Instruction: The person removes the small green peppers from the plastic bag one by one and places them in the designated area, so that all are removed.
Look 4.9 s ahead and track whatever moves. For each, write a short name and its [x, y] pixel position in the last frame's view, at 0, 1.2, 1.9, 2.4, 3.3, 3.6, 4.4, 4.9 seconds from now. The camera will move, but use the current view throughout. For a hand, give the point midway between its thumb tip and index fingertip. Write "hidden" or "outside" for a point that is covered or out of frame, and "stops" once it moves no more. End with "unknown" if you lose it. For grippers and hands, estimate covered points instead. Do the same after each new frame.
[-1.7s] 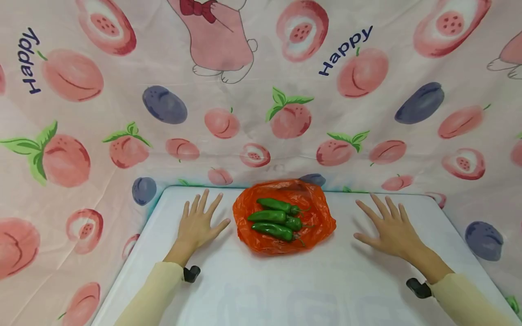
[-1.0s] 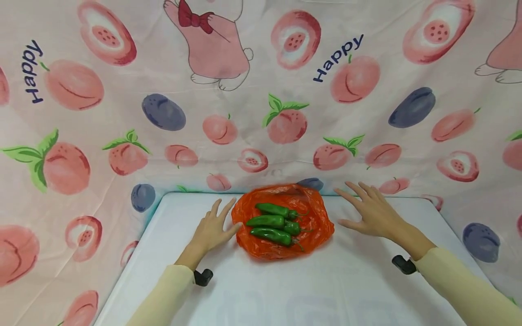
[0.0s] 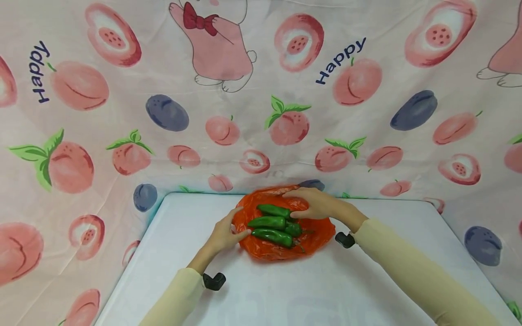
small green pepper: [277, 211] [273, 210] [274, 210] [274, 205] [281, 203] [286, 201] [312, 199] [333, 204]
right hand: [288, 207] [270, 210] [271, 211] [273, 208] [279, 204] [285, 202] [310, 201] [330, 203]

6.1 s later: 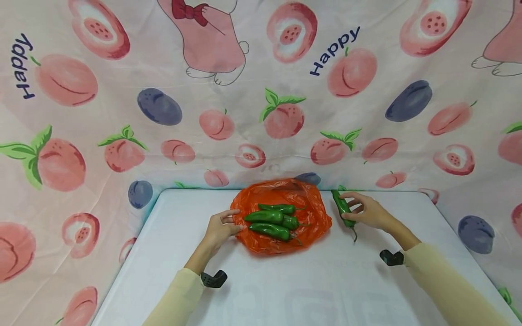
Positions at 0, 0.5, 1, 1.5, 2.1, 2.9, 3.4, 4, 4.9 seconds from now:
right hand: [342, 207] [341, 209] [339, 209] [338, 209] [338, 209] [338, 209] [341, 208] [345, 199] [348, 184]

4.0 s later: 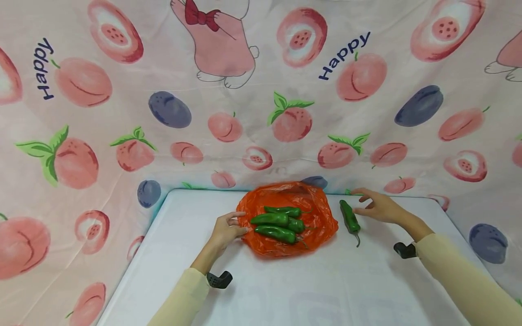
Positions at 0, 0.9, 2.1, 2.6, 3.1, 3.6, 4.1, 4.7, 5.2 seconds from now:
right hand: [352, 203] [355, 188] [336, 184] [323, 183] [308, 184] [287, 191] [272, 199] [266, 212] [267, 218]

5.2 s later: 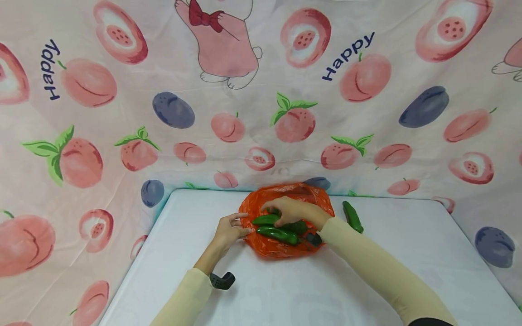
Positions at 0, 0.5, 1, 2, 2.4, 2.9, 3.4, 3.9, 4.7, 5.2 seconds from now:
small green pepper: [270, 220] [270, 219] [272, 219] [273, 215] [272, 209] [271, 203] [273, 202] [284, 201] [317, 201] [340, 203]
right hand: [269, 218] [270, 222] [270, 222] [273, 216] [272, 211] [271, 204] [273, 203] [285, 202] [317, 201] [340, 203]

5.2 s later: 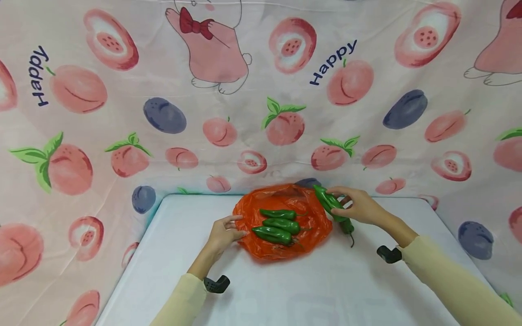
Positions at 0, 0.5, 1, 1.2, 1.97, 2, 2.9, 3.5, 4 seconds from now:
small green pepper: [330, 203] [353, 205] [360, 206] [361, 206] [360, 210] [360, 210] [358, 217] stops
right hand: [330, 203] [351, 205] [358, 205] [359, 205] [359, 207] [358, 207] [356, 214] stops

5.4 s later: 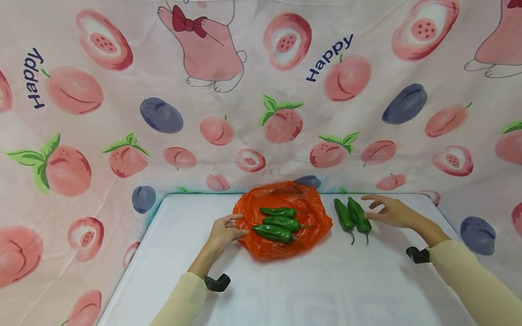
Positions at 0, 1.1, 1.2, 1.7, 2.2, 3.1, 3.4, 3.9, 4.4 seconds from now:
right hand: [363, 207] [354, 192] [352, 192] [338, 187] [322, 186] [293, 194] [287, 197] [279, 204] [277, 208]

